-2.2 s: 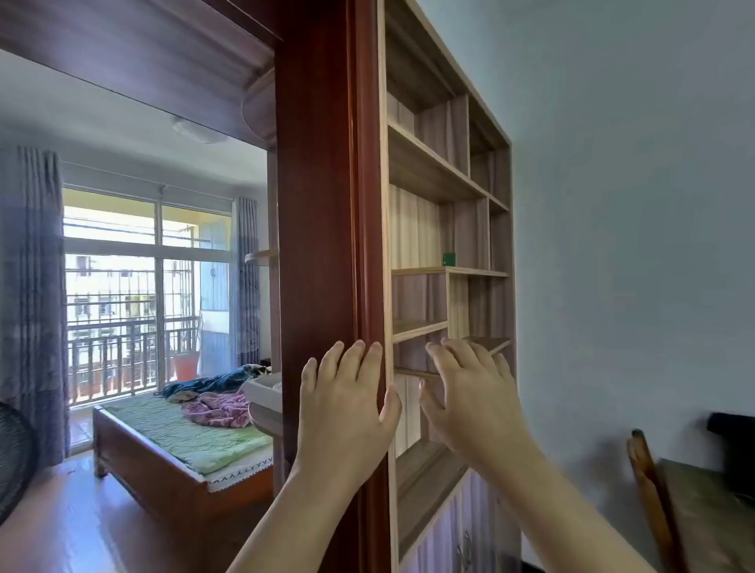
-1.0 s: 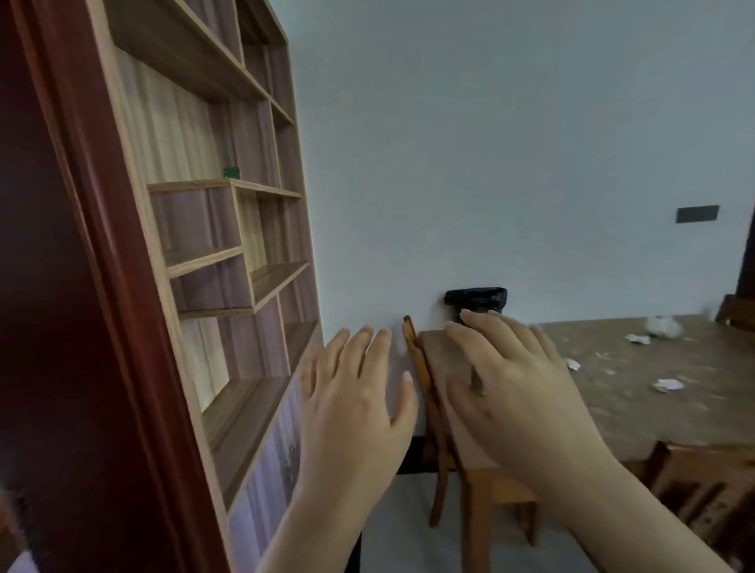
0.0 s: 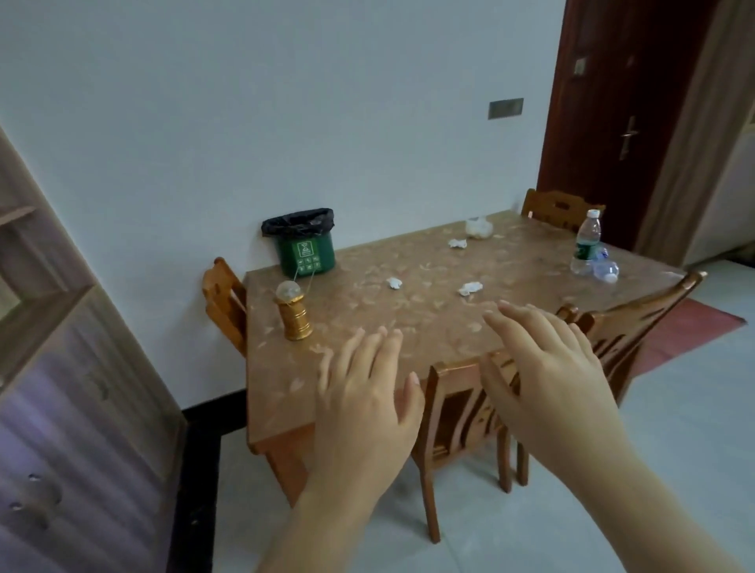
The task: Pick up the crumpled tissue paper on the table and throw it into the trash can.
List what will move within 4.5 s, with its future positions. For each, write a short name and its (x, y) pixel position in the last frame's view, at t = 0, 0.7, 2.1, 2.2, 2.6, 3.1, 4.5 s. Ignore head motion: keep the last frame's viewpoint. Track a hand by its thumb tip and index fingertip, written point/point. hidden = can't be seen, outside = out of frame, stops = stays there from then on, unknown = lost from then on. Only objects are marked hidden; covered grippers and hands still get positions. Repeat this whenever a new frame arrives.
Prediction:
small crumpled white tissue: (394, 284) (394, 284) (394, 284) (394, 284) (401, 287) (413, 297) (418, 280)
larger crumpled white tissue: (471, 288) (471, 288) (471, 288) (471, 288) (468, 291) (469, 295) (454, 272)
left hand: (408, 372)/(398, 335) (432, 269)/(426, 262) (417, 284)/(409, 284) (411, 288)/(404, 283) (401, 288)/(396, 282) (414, 299)/(411, 293) (421, 282)/(420, 272)
right hand: (486, 356)/(491, 318) (477, 276)/(479, 255) (466, 295)/(468, 286) (465, 295)/(467, 286) (463, 297)/(465, 288) (464, 297)/(466, 292) (448, 276)/(447, 270)

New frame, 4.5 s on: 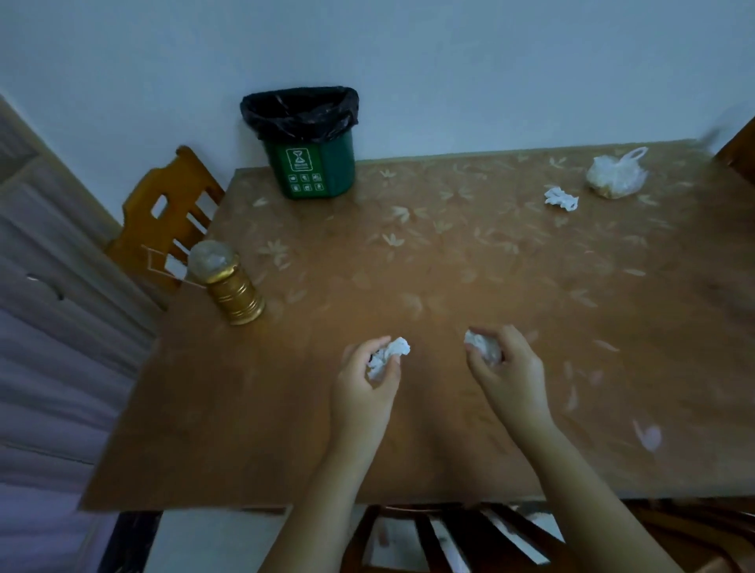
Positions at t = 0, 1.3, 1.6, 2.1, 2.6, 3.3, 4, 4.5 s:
small crumpled white tissue: (387, 356) outside outside outside outside (147, 97) (242, 89) hidden
larger crumpled white tissue: (483, 346) outside outside outside (21, 152) (181, 109) (258, 100) hidden
left hand: (395, 357)/(397, 337) outside outside outside (9, 162)/(3, 158) (156, 98)/(151, 93) (243, 87)/(251, 89) (252, 95)/(267, 95)
right hand: (469, 347)/(470, 334) outside outside outside (9, 150)/outside (172, 104)/(169, 91) (250, 90)/(256, 84) (258, 94)/(272, 93)

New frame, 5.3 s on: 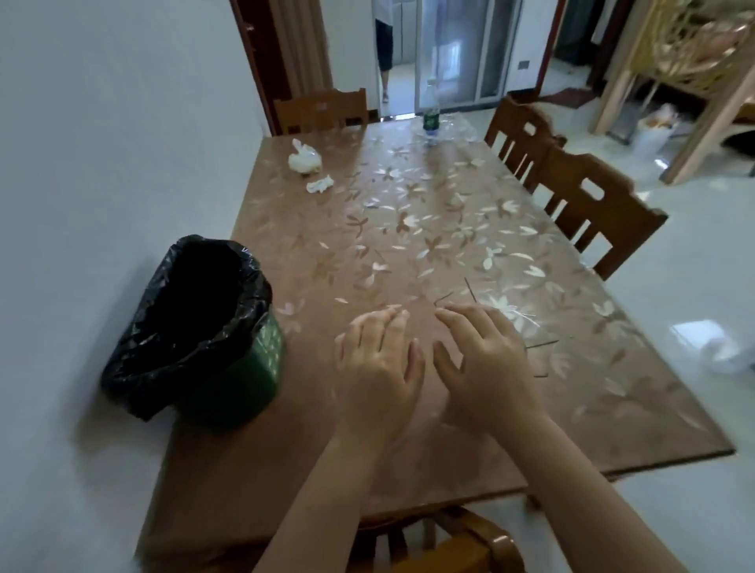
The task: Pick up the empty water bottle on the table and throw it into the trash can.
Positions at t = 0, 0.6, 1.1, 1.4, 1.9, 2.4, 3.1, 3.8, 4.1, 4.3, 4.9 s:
left hand: (412, 338)/(403, 313) outside outside outside outside outside (713, 77)/(695, 76) (576, 49)/(561, 50) (524, 53)/(511, 53) (503, 65)/(491, 66) (453, 74)/(441, 78)
right hand: (439, 337)/(442, 312) outside outside outside outside outside (734, 69)/(722, 66) (587, 46)/(578, 43) (533, 54)/(525, 47) (510, 62)/(500, 58) (456, 94)/(444, 97)

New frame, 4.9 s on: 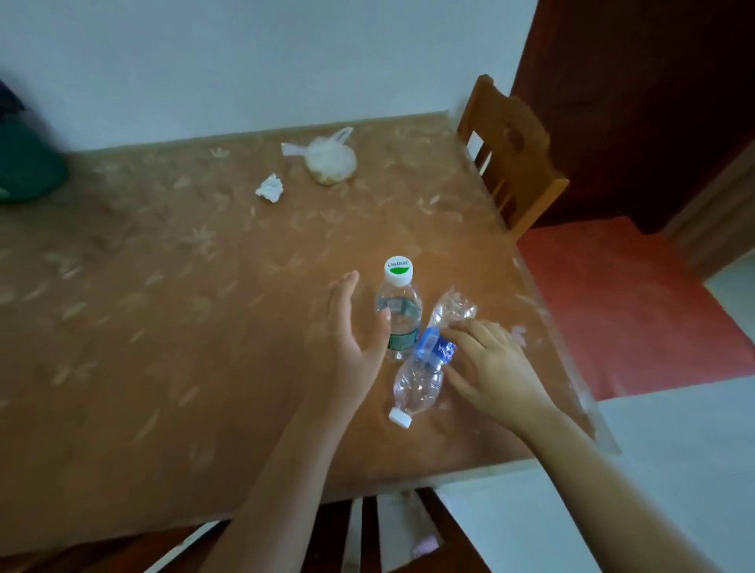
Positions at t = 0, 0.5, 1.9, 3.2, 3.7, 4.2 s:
green-label C'estbon water bottle: (399, 313) (399, 313) (338, 320) hidden hidden outside
blue-label Aquafina water bottle: (429, 358) (429, 358) (415, 353) hidden hidden hidden
left hand: (381, 306)/(356, 273) (408, 279)/(373, 255) (335, 298)/(308, 278) unknown
right hand: (445, 363)/(445, 334) (444, 361)/(429, 331) (440, 362)/(428, 316) unknown

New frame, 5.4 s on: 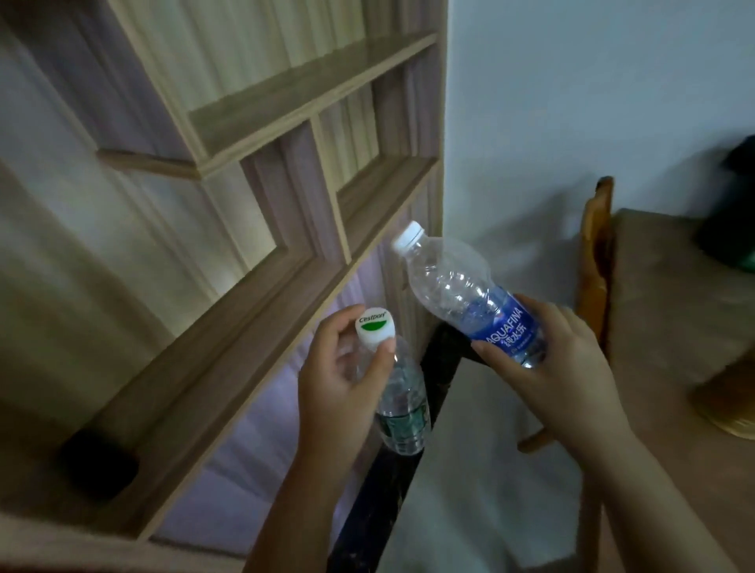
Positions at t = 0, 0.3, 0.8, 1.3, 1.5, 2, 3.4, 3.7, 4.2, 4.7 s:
green-label C'estbon water bottle: (394, 388) (425, 278) (487, 192) (597, 101) (626, 99) (669, 97) outside outside outside outside
blue-label Aquafina water bottle: (471, 298) (496, 236) (556, 170) (661, 111) (690, 110) (753, 110) outside stops
left hand: (392, 342)/(373, 313) (431, 244)/(421, 220) (500, 169)/(499, 148) (609, 80)/(604, 61) (636, 76)/(633, 61) (691, 81)/(699, 59) outside outside outside outside
right hand: (476, 348)/(511, 296) (494, 281)/(536, 245) (547, 210)/(596, 190) (647, 148)/(700, 131) (674, 150)/(731, 133) (739, 153)/outside outside outside outside outside

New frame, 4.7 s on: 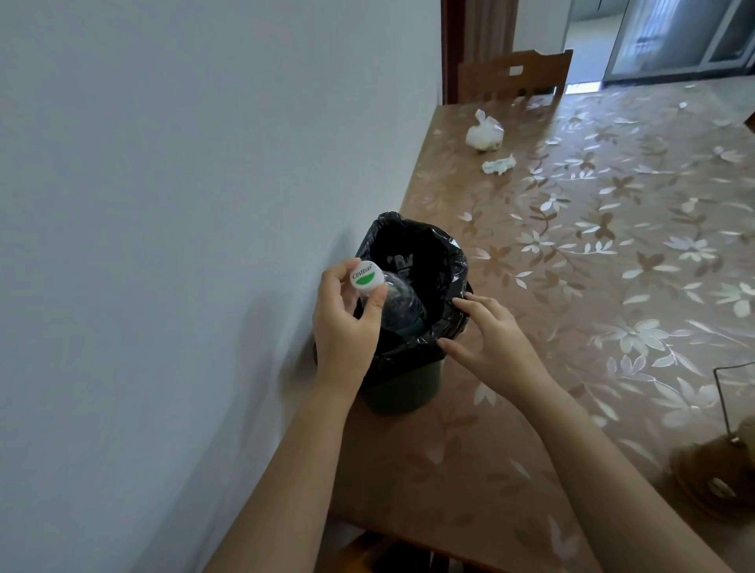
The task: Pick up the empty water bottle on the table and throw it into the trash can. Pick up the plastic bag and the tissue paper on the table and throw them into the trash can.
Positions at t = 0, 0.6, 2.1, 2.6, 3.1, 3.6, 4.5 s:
green-label C'estbon water bottle: (392, 305) (368, 334) hidden hidden hidden hidden hidden
left hand: (385, 287)/(364, 263) (350, 321)/(334, 303) outside unknown
right hand: (439, 337)/(454, 293) (438, 339)/(453, 294) outside unknown

